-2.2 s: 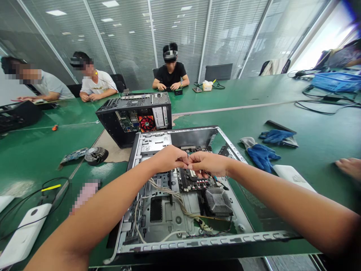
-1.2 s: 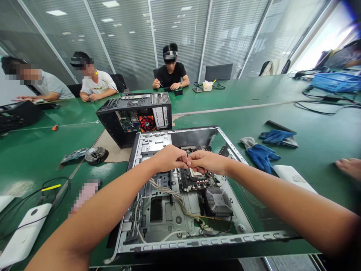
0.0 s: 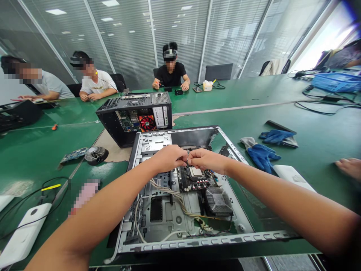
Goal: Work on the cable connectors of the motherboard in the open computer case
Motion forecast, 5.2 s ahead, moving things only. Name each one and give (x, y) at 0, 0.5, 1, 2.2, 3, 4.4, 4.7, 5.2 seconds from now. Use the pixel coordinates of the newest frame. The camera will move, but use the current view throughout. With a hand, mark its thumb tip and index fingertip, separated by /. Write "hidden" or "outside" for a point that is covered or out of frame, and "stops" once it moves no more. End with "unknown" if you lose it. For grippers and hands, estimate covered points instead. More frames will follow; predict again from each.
right hand: (189, 165)/(191, 165) (188, 164)/(192, 165) (187, 161)/(192, 162) (189, 158)/(190, 160) (189, 162)/(192, 165) stops

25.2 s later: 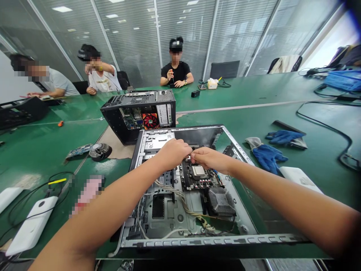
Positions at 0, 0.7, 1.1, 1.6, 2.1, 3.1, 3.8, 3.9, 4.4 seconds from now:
left hand: (188, 155)/(185, 157) (182, 155)/(184, 158) (186, 150)/(182, 153) (186, 150)/(184, 150) (185, 147)/(184, 149) (184, 151)/(182, 154) (183, 153)/(183, 158) stops

